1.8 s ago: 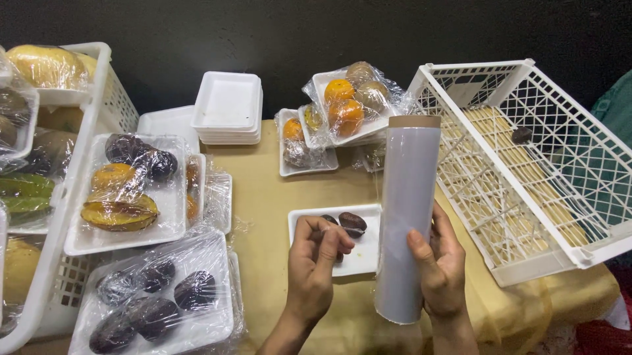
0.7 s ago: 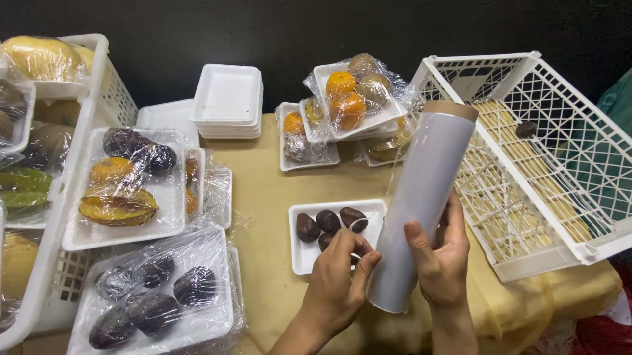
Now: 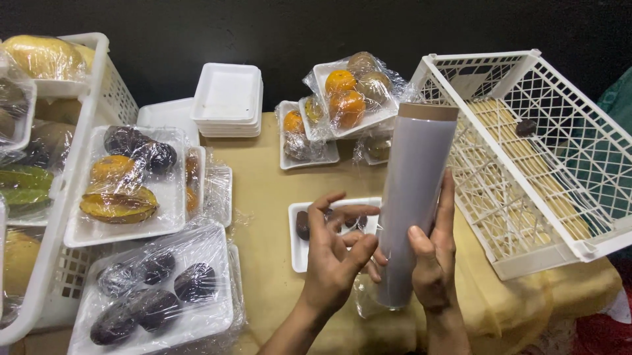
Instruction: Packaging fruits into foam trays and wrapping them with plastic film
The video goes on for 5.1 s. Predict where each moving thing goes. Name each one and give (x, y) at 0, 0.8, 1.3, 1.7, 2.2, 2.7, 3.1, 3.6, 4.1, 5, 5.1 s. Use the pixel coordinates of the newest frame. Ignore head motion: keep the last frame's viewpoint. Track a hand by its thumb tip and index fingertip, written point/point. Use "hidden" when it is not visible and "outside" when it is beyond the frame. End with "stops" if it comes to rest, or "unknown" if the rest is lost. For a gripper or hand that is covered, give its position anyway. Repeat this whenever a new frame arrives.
roll of plastic film: (412, 205) (413, 214) (407, 219) (412, 227) (411, 217) (423, 200) (432, 192) (414, 210) (426, 225) stops
left hand: (374, 237)/(346, 197) (342, 220)/(324, 205) (361, 214)/(360, 227) (342, 216)/(341, 229) (381, 283)/(374, 276) (376, 262)/(369, 271) (365, 260)/(360, 270) (325, 206)/(332, 192) (304, 219)/(318, 202) (275, 204)/(281, 193) (271, 218)/(297, 213)
right hand: (415, 228)/(447, 170) (410, 227)/(420, 184) (414, 243)/(423, 179) (415, 246)/(394, 218) (409, 239)/(402, 202) (425, 220)/(409, 196) (427, 209)/(433, 172) (410, 216)/(424, 167) (420, 235)/(423, 197) (434, 237)/(442, 184) (433, 235)/(445, 180)

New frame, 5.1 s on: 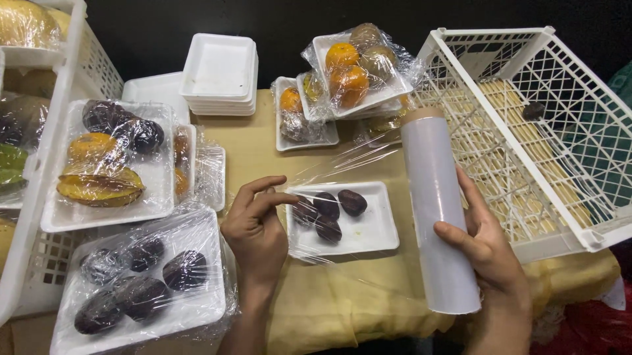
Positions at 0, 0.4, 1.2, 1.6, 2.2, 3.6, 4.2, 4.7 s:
roll of plastic film: (437, 211) (433, 207) (422, 204) (428, 210) stops
white foam tray with four dark fruits: (342, 219) (342, 219) (342, 219) (342, 219) (342, 219) (346, 216) (352, 211) (353, 207)
left hand: (267, 203)/(296, 197) (251, 216)/(275, 197) (264, 202)/(262, 203) (265, 199)/(261, 202) (280, 202)/(266, 201) (323, 211)/(296, 180) (314, 207)/(300, 181) (336, 207)/(309, 169)
right hand: (440, 224)/(454, 165) (426, 215)/(452, 160) (419, 213)/(427, 175) (423, 216)/(426, 184) (424, 218)/(425, 185) (391, 225)/(397, 193) (401, 222)/(405, 189) (402, 222)/(407, 188)

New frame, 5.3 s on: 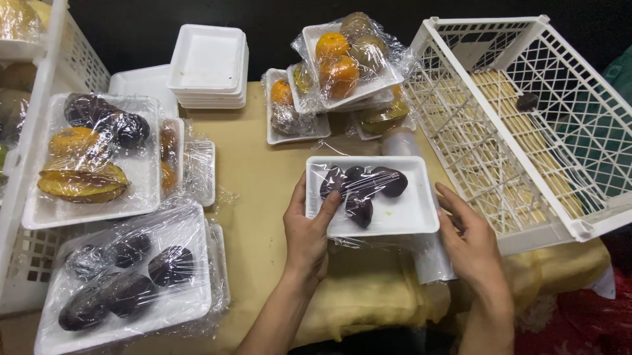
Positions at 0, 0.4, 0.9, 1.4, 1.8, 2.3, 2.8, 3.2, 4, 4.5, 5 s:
roll of plastic film: (418, 205) (418, 205) (418, 205) (382, 210) (375, 212) (365, 210) (366, 209) (367, 213) (348, 208) stops
white foam tray with four dark fruits: (369, 195) (352, 191) (337, 199) (337, 199) (338, 199) (332, 198) (333, 196) (343, 199) (331, 191) (334, 189) (348, 197)
left hand: (338, 191)/(319, 166) (314, 187)/(290, 160) (296, 193)/(283, 169) (298, 193)/(285, 170) (302, 192)/(288, 169) (295, 192)/(280, 170) (294, 189)/(279, 168) (308, 191)/(292, 169) (289, 185)/(276, 165) (289, 186)/(281, 169) (303, 193)/(307, 186)
right hand: (440, 214)/(439, 183) (431, 211)/(422, 187) (393, 309)/(376, 290) (396, 297)/(401, 295) (399, 284)/(400, 289) (389, 299)/(391, 285) (397, 281)/(402, 285) (411, 288)/(418, 287) (414, 283)/(387, 287) (395, 213)/(388, 199) (403, 193)/(377, 196)

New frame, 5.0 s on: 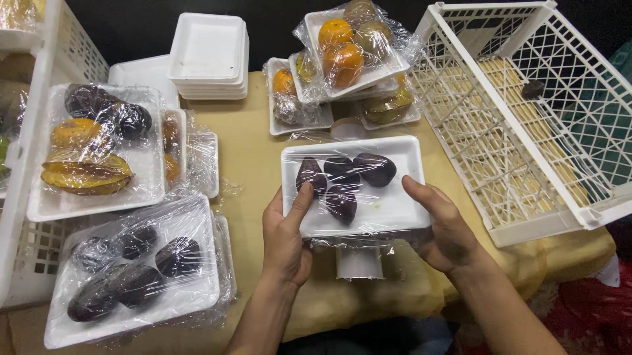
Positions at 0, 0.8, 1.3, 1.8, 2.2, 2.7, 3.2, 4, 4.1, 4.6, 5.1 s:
roll of plastic film: (354, 199) (354, 199) (354, 199) (359, 200) (328, 195) (305, 195) (303, 194) (311, 193) (310, 192) (320, 189) (320, 189)
white foam tray with four dark fruits: (354, 187) (360, 191) (360, 186) (366, 180) (392, 184) (410, 194) (417, 189) (409, 183) (408, 182) (410, 178) (409, 176)
left hand: (309, 183)/(313, 176) (300, 180)/(332, 188) (272, 169)/(334, 171) (309, 187)/(316, 180) (315, 192)/(305, 169) (284, 185)/(317, 191) (288, 190)/(301, 193) (319, 203)/(293, 174) (317, 200)/(289, 170) (311, 225)/(317, 231) (299, 225)/(307, 236)
right hand: (410, 184)/(383, 187) (397, 205)/(387, 189) (391, 200)/(386, 183) (396, 199)/(392, 181) (426, 203)/(420, 181) (450, 209)/(443, 186) (456, 207)/(446, 182) (442, 203)/(440, 181) (442, 202)/(436, 179) (446, 201)/(440, 176) (445, 200)/(438, 174)

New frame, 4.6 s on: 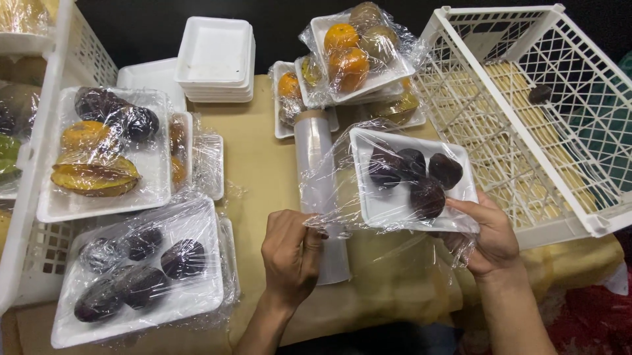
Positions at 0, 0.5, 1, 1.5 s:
left hand: (315, 227)/(320, 234) (303, 227)/(310, 238) (399, 273)/(367, 206) (366, 197)/(334, 145)

